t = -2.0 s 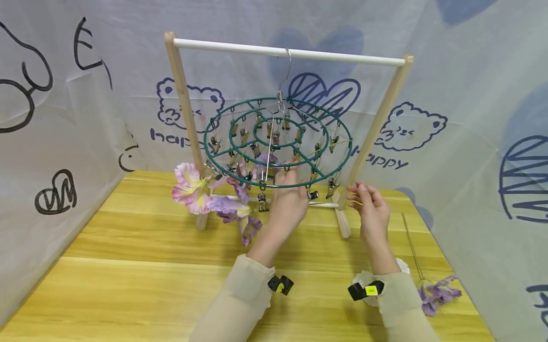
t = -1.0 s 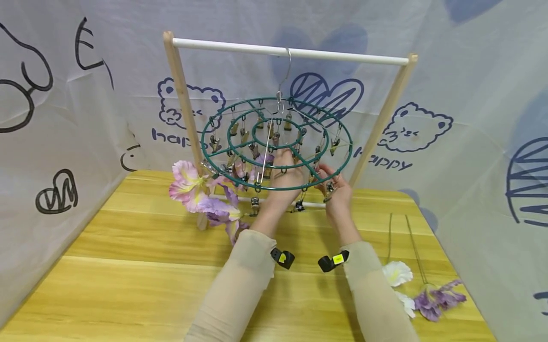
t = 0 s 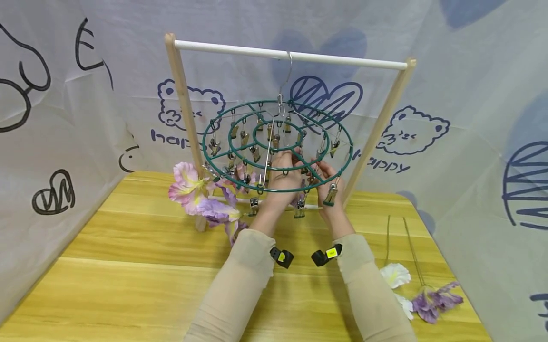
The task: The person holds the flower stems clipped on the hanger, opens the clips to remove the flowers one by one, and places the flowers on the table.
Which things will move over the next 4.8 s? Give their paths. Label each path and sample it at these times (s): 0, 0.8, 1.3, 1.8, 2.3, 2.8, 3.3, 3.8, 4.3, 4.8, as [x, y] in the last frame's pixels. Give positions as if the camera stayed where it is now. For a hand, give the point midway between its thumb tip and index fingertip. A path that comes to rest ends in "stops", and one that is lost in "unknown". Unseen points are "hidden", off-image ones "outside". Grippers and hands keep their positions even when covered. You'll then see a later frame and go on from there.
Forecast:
purple artificial iris: [299, 198] [300, 195] [299, 196] [298, 195] [298, 195] [300, 196] [304, 198] [307, 202] [312, 205] [323, 209]
right hand: [309, 163] [309, 163] [308, 163] [308, 163] [308, 164] [310, 165] [315, 168] [320, 174] [328, 180] [339, 183]

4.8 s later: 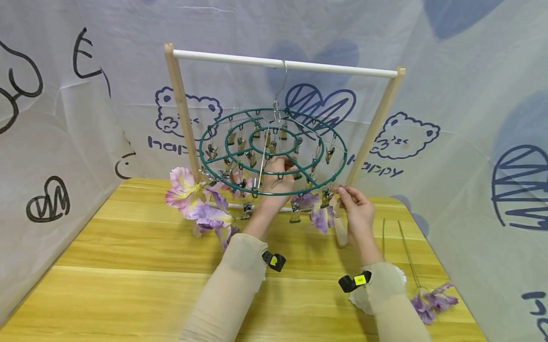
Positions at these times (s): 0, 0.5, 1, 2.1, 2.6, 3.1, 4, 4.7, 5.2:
purple artificial iris: [319, 213] [331, 220] [331, 237] [326, 287] [328, 290] [330, 293] [330, 294] [329, 294] [328, 298]
left hand: [293, 163] [291, 164] [289, 164] [289, 164] [288, 165] [290, 164] [292, 165] [292, 166] [295, 178]
right hand: [334, 187] [346, 189] [340, 203] [321, 246] [321, 251] [321, 257] [323, 260] [323, 258] [326, 241]

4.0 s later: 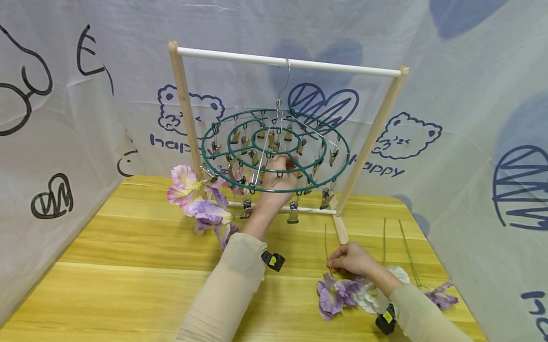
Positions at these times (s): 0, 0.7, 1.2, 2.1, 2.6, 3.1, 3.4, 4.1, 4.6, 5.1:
purple artificial iris: [214, 216] [214, 216] [214, 216] [214, 216] [214, 216] [214, 216] [214, 216] [214, 216] [240, 247] [244, 251]
left hand: [294, 163] [294, 165] [297, 177] [298, 190] [281, 199] [244, 200] [240, 200] [250, 201] [251, 203] [252, 206]
right hand: [324, 259] [324, 257] [327, 240] [342, 206] [344, 207] [332, 219] [311, 227] [274, 217] stops

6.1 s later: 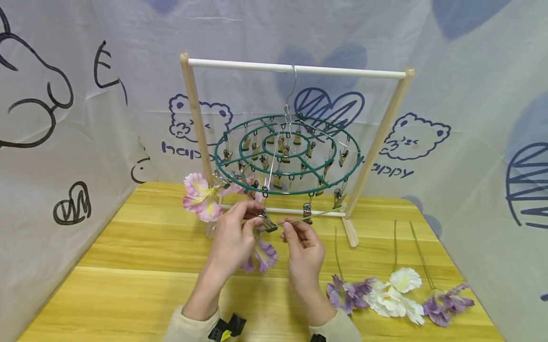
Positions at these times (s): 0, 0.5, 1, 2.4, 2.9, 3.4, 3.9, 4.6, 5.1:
purple artificial iris: [262, 253] [262, 255] [264, 257] [285, 284] [294, 295] [299, 296] [305, 296] stops
right hand: [283, 219] [285, 221] [291, 222] [303, 238] [302, 243] [304, 244] [304, 248] [303, 252] [304, 253]

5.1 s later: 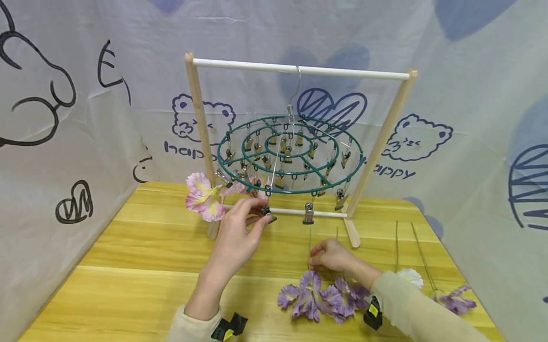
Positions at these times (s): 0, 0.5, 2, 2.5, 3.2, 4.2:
purple artificial iris: [309, 294] [310, 295] [311, 277] stops
left hand: [268, 209] [268, 209] [267, 206] [245, 199] [215, 176] [217, 174]
right hand: [306, 254] [306, 256] [305, 222] [298, 224] [273, 223] [241, 197]

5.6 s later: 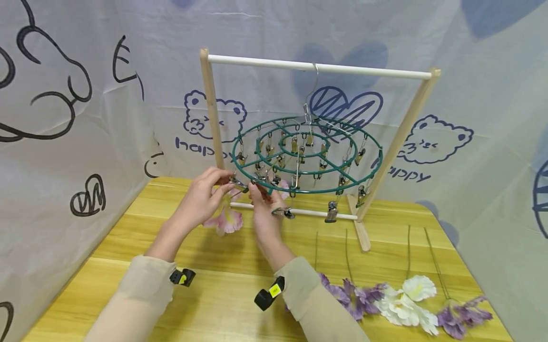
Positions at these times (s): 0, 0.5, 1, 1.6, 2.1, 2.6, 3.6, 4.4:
pink and yellow artificial iris: [225, 219] [224, 219] [223, 219] [222, 216] [225, 217] [224, 219] [220, 236] [224, 270]
right hand: [251, 182] [250, 182] [249, 183] [248, 183] [250, 184] [250, 186] [250, 199] [249, 219]

